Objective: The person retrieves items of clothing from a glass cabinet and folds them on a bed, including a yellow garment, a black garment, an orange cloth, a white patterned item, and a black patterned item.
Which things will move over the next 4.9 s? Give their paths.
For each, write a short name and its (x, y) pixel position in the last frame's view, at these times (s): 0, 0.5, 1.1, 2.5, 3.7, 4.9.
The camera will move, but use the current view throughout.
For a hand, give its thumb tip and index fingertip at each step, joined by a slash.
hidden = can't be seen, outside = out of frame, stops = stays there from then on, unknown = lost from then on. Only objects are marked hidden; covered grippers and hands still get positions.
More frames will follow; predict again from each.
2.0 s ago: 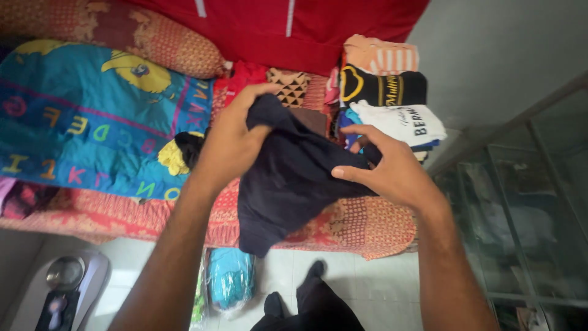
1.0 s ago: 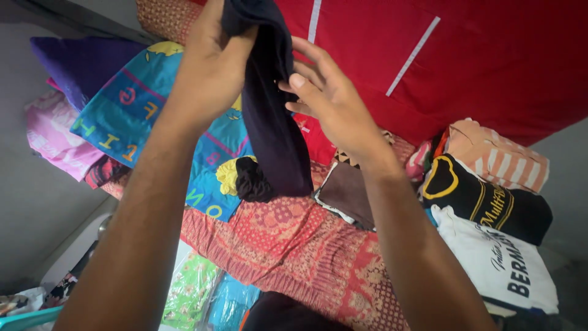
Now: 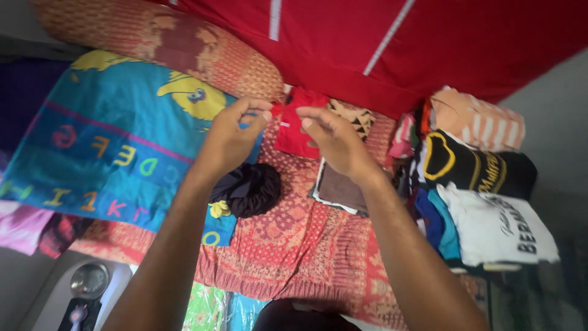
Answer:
left hand: (269, 115)/(269, 108) (389, 147)/(390, 145) outside outside outside outside
right hand: (306, 123)/(298, 114) (415, 165)/(407, 152) outside outside outside outside

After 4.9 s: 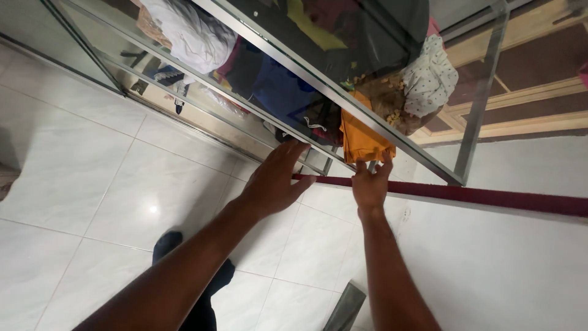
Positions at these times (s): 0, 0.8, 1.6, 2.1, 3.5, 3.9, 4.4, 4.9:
folded orange cloth: (365, 133) (357, 128) (325, 143) (313, 148) outside hidden hidden hidden
left hand: (313, 180)/(306, 145) (322, 165)/(313, 129) (325, 146)/(305, 130) (308, 147)/(294, 124) unknown
right hand: (359, 164)/(384, 156) (362, 139)/(367, 134) (332, 162)/(332, 153) (341, 153)/(353, 149) outside unknown

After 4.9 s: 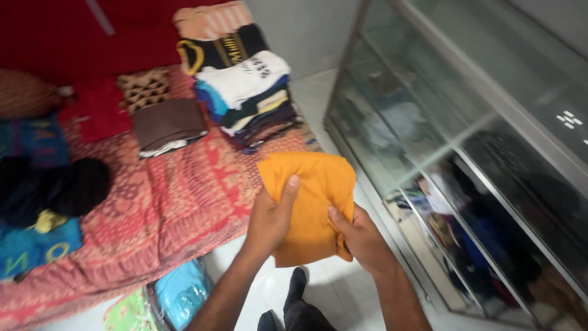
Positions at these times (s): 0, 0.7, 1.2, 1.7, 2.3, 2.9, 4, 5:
folded orange cloth: (310, 207) (244, 168) (188, 157) (175, 164) (190, 156) (194, 153) (198, 155) (198, 155)
left hand: (296, 180)/(302, 175) (230, 164)/(218, 156) (171, 150)/(165, 142) (156, 156)/(161, 156) (176, 156)/(175, 151) (193, 154)/(183, 146) (179, 152)/(172, 142) (161, 125)/(160, 109)
right hand: (331, 207)/(321, 212) (253, 158)/(247, 156) (194, 143)/(194, 145) (183, 152)/(190, 154) (197, 148)/(203, 151) (197, 147)/(200, 137) (194, 143)/(197, 132) (200, 124)/(213, 109)

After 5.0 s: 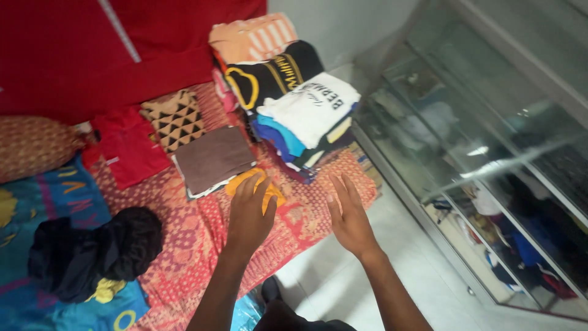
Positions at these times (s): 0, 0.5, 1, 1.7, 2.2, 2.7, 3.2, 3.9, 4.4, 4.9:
tan scarf with yellow fringe: hidden outside outside outside outside outside outside outside outside (564, 267)
left hand: (274, 198)/(268, 178) (405, 238)/(404, 212) (560, 319)/(573, 295) outside outside outside outside (581, 282)/(577, 265) (563, 280)/(558, 265) (576, 286)/(565, 266)
right hand: (329, 198)/(332, 175) (456, 257)/(460, 229) outside outside outside outside outside outside outside (576, 287)/(568, 279)

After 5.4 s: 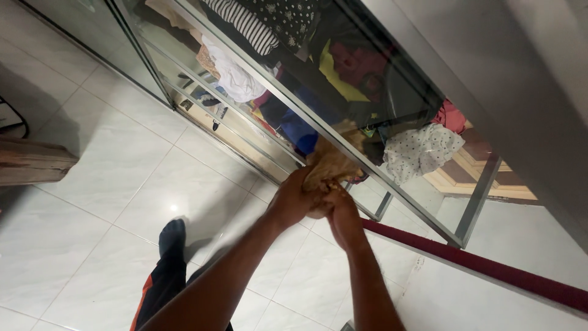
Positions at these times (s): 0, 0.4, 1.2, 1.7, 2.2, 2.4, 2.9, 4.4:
tan scarf with yellow fringe: (331, 165) (337, 163) (319, 167) (291, 185) (152, 240) (7, 307) hidden hidden
white dotted garment: (421, 152) (421, 152) (357, 173) (318, 210) (246, 260) outside hidden hidden
left hand: (320, 192)/(313, 165) (311, 184)/(315, 167) (297, 185)/(300, 167) (290, 216)/(282, 193) (154, 304)/(167, 261) outside unknown
right hand: (325, 192)/(316, 176) (374, 156)/(406, 142) (341, 180)/(364, 175) (305, 203)/(316, 193) (257, 295)/(287, 215) outside/(184, 278) unknown

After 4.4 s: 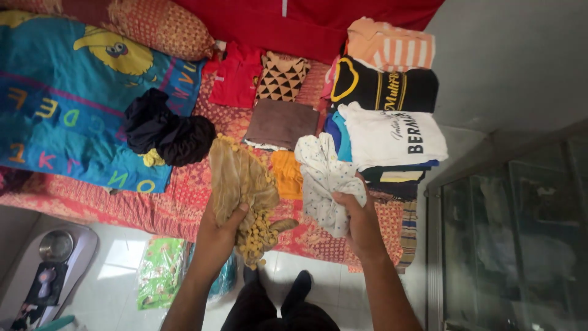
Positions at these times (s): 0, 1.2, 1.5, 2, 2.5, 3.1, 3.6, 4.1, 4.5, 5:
tan scarf with yellow fringe: (244, 195) (216, 145) (203, 106) (210, 109) stops
white dotted garment: (328, 182) (244, 152) (242, 146) (239, 158) (238, 162) (224, 150) (231, 160) (212, 149) (221, 168) (222, 168)
left hand: (245, 205)/(237, 186) (198, 134)/(199, 130) (200, 122)/(187, 115) (239, 172)/(235, 177) (231, 178)/(230, 174) (206, 152)/(209, 161) (227, 174)/(212, 176) (190, 156)/(196, 157) (192, 185)/(191, 189) (207, 175)/(207, 186)
right hand: (337, 194)/(339, 167) (250, 162)/(263, 156) (245, 158)/(255, 149) (239, 181)/(245, 168) (250, 171)/(257, 172) (239, 156)/(245, 151) (246, 167)/(242, 174) (245, 150)/(246, 145) (251, 174)/(254, 172) (243, 160)/(257, 162)

